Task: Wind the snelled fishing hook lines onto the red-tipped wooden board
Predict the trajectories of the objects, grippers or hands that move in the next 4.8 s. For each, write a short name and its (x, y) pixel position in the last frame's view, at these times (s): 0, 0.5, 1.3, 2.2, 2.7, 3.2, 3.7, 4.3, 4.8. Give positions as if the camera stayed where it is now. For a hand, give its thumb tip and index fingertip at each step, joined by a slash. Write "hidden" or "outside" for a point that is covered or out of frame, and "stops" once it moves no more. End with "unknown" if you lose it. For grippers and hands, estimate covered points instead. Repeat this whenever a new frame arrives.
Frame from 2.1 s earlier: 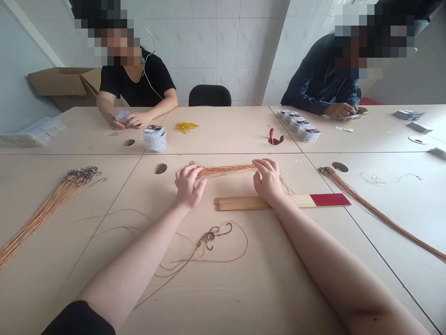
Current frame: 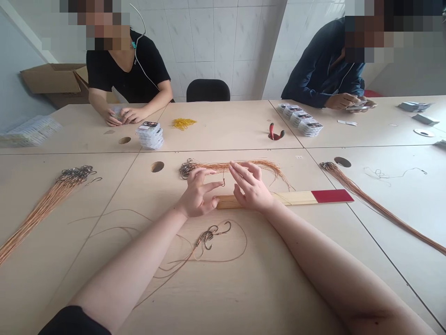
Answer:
left hand: (218, 199)/(224, 185) (219, 200)/(225, 184) (220, 202)/(227, 188) (209, 186)/(205, 169) (198, 179)/(191, 167) (194, 177)/(188, 168) (194, 177)/(187, 168) (195, 177)/(188, 167) (213, 191)/(216, 186)
right hand: (241, 186)/(231, 168) (241, 186)/(231, 167) (241, 185)/(231, 167) (246, 180)/(234, 162) (254, 173)/(249, 158) (270, 169)/(269, 168) stops

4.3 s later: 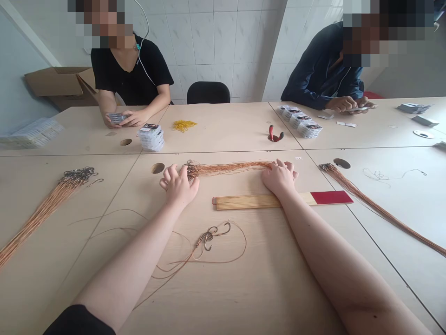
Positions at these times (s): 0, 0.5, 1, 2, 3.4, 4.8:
snelled fishing hook with copper-colored line: (213, 234) (213, 234) (213, 234) (221, 231) (212, 220) (215, 207)
left hand: (195, 178)/(188, 169) (213, 192)/(216, 188) (228, 233)/(235, 226) (229, 230)/(229, 226) (226, 210)/(227, 197) (223, 202)/(224, 184)
right hand: (268, 170)/(269, 166) (268, 171)/(269, 169) (268, 171)/(269, 169) (268, 171)/(269, 168) (235, 191)/(240, 193) (222, 211)/(230, 214)

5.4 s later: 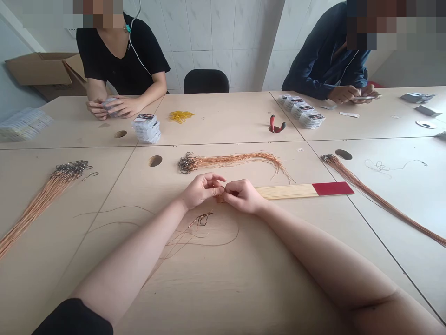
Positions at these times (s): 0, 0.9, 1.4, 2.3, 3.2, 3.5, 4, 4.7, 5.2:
snelled fishing hook with copper-colored line: (218, 195) (220, 195) (219, 194) (218, 190) (219, 190) (219, 189) (223, 188) (226, 183) (231, 194)
right hand: (225, 195)/(231, 203) (223, 196)/(226, 202) (220, 200)/(222, 202) (223, 182)/(226, 194) (222, 201)/(225, 201) (222, 196)/(224, 199) (224, 195)/(227, 197) (229, 183)/(233, 189) (236, 203)/(245, 205)

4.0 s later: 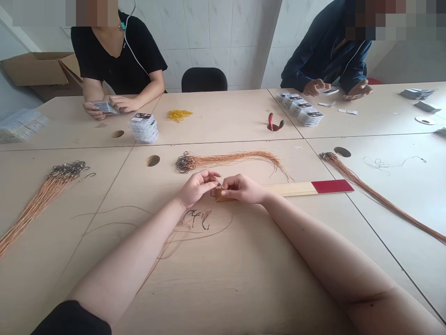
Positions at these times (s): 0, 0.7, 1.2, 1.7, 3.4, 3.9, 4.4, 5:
snelled fishing hook with copper-colored line: (220, 188) (224, 182) (229, 194) (239, 190) (265, 185) (269, 186) (274, 187) (256, 183)
left hand: (219, 183)/(221, 177) (221, 186)/(221, 180) (224, 194)/(221, 186) (222, 192)/(219, 185) (217, 198)/(220, 193) (221, 204)/(233, 195) (229, 219)/(240, 207) (213, 193)/(217, 193)
right hand: (221, 195)/(224, 197) (226, 183)/(231, 189) (234, 203)/(242, 204) (256, 200)/(265, 202) unknown

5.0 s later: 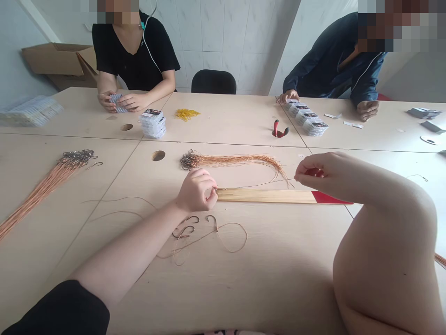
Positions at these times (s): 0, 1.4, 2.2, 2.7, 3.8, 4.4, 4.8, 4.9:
snelled fishing hook with copper-colored line: (256, 185) (259, 188) (286, 188) (283, 190) (272, 170) (250, 167) stops
left hand: (214, 191)/(217, 191) (213, 199)/(215, 201) (223, 202)/(226, 187) (226, 217)/(240, 202) (227, 210)/(237, 194) (220, 192)/(221, 196) (216, 191)/(216, 194) (215, 190)/(216, 194)
right hand: (302, 180)/(310, 186) (307, 181)/(315, 185) (332, 172)/(344, 176) (306, 171)/(314, 174) (301, 153)/(303, 159) (290, 158)/(288, 168) (286, 159)/(283, 168) (290, 157)/(287, 167)

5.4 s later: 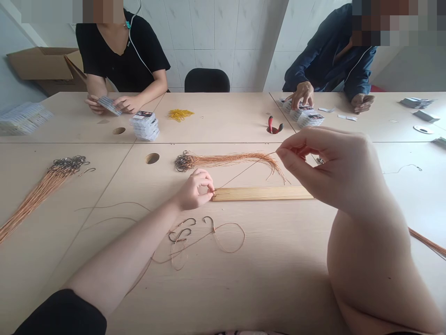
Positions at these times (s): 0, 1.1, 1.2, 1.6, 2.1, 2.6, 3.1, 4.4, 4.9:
snelled fishing hook with copper-colored line: (246, 168) (268, 183) (268, 183) (261, 184) (232, 188) (262, 182) (266, 182) (270, 183) (270, 183)
left hand: (213, 192)/(212, 196) (216, 190)/(217, 190) (216, 191)/(217, 191) (215, 196)/(218, 191) (214, 195)/(219, 191) (213, 195)/(220, 190) (214, 195)/(221, 190) (215, 198)/(224, 180) (214, 197)/(217, 197)
right hand: (288, 155)/(286, 163) (282, 179)/(287, 170) (276, 182)/(279, 173) (266, 190)/(266, 180) (240, 209)/(236, 198) (227, 201)/(218, 185) (229, 199)/(221, 190) stops

